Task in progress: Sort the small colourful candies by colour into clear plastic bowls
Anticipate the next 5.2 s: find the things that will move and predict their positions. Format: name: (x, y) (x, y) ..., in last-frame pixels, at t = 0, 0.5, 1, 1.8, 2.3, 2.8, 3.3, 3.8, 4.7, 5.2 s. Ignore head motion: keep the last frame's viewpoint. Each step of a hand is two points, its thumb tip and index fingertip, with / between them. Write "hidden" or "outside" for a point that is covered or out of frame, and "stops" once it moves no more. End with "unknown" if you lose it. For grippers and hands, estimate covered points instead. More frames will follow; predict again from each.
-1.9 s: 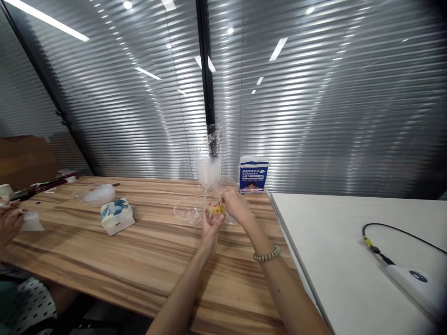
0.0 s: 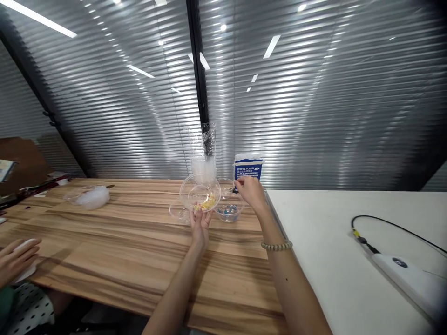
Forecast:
clear plastic bowl of mixed yellow and pink candies: (200, 194) (222, 201) (224, 198) (221, 199) (224, 200) (226, 201) (223, 200) stops
left hand: (199, 208)/(196, 200) (220, 218)/(210, 201) (219, 216)/(214, 204) (219, 216)/(214, 204) (218, 216)/(215, 205) (219, 217)/(215, 205) (217, 216)/(214, 204) stops
right hand: (236, 182)/(235, 187) (229, 173)/(227, 164) (218, 210)/(214, 208) (225, 207)/(218, 213) (224, 195)/(214, 196) (218, 214)/(211, 218) (218, 190)/(216, 197) (215, 196)/(206, 193) (221, 184)/(213, 181) (221, 184)/(213, 182)

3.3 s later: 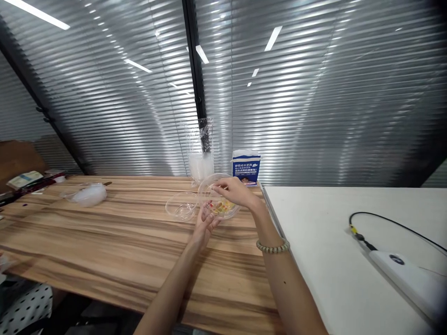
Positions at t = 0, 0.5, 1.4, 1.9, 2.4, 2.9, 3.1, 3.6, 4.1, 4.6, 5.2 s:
right hand: (214, 188)/(212, 195) (211, 194)/(202, 190) (217, 181)/(209, 179) stops

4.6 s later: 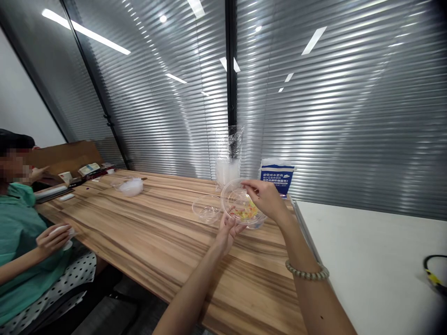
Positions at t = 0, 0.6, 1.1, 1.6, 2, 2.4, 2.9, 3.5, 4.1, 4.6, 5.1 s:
clear plastic bowl of mixed yellow and pink candies: (244, 204) (243, 204) (244, 204) (244, 203) (243, 203) (245, 202) (244, 202) (251, 205) (272, 236) (258, 210) (250, 206)
left hand: (234, 217)/(234, 205) (234, 217)/(234, 206) (234, 217)/(234, 206) (234, 217)/(234, 206) (234, 216)/(234, 207) (235, 218)/(232, 205) (242, 220)/(233, 207) (243, 221)/(241, 210) (250, 225)/(264, 232) (246, 225)/(246, 213) (234, 215)/(238, 203)
right hand: (247, 187)/(238, 184) (247, 187)/(238, 184) (247, 187)/(238, 184) (247, 187)/(238, 184) (246, 188)/(238, 184) (254, 183)/(247, 177) (246, 205)/(243, 203) (251, 206)/(248, 208) (261, 210)/(258, 213) (266, 203)/(263, 204) (268, 192)/(262, 186)

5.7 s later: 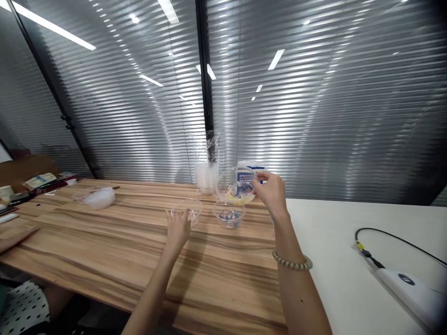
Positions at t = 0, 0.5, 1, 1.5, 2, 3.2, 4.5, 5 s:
clear plastic bowl of mixed yellow and pink candies: (236, 189) (237, 184) (235, 193) (236, 202) (215, 202) (220, 204) (215, 201) (215, 199)
nearly empty clear plastic bowl: (184, 213) (186, 230) (187, 235) (220, 250) stops
left hand: (189, 220)/(193, 212) (204, 251)/(203, 225) (199, 250)/(208, 236) (204, 203)/(216, 203) (203, 211)/(208, 201) (211, 214)/(210, 203) (212, 216)/(206, 202) (211, 214)/(205, 201)
right hand: (254, 180)/(251, 177) (258, 176)/(256, 173) (253, 179)/(250, 175) (248, 180)/(242, 177) (223, 186)/(217, 181) (227, 203)/(223, 208) (225, 192)/(221, 190) (223, 198)/(220, 197)

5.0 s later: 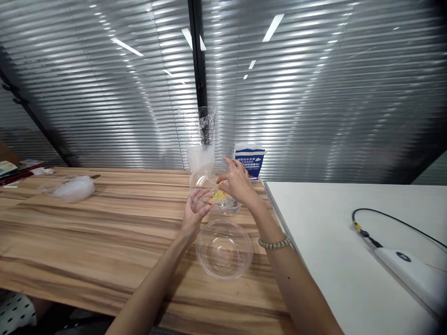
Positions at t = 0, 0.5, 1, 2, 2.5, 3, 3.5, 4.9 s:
right hand: (220, 186)/(217, 184) (218, 189)/(217, 189) (222, 186)/(220, 188) (220, 187)/(219, 191) (225, 195)/(221, 201) unknown

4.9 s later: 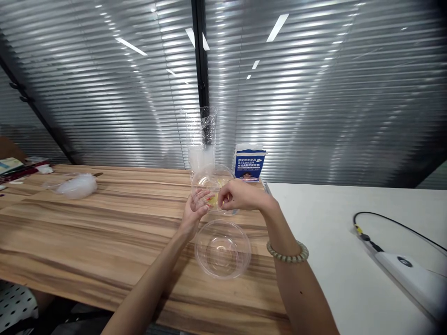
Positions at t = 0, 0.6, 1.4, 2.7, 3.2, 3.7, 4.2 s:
right hand: (225, 206)/(221, 210) (214, 207)/(212, 210) (217, 204)/(218, 204) (216, 195)/(214, 197) (218, 198)/(212, 199) (214, 204)/(211, 208) (211, 200)/(209, 201)

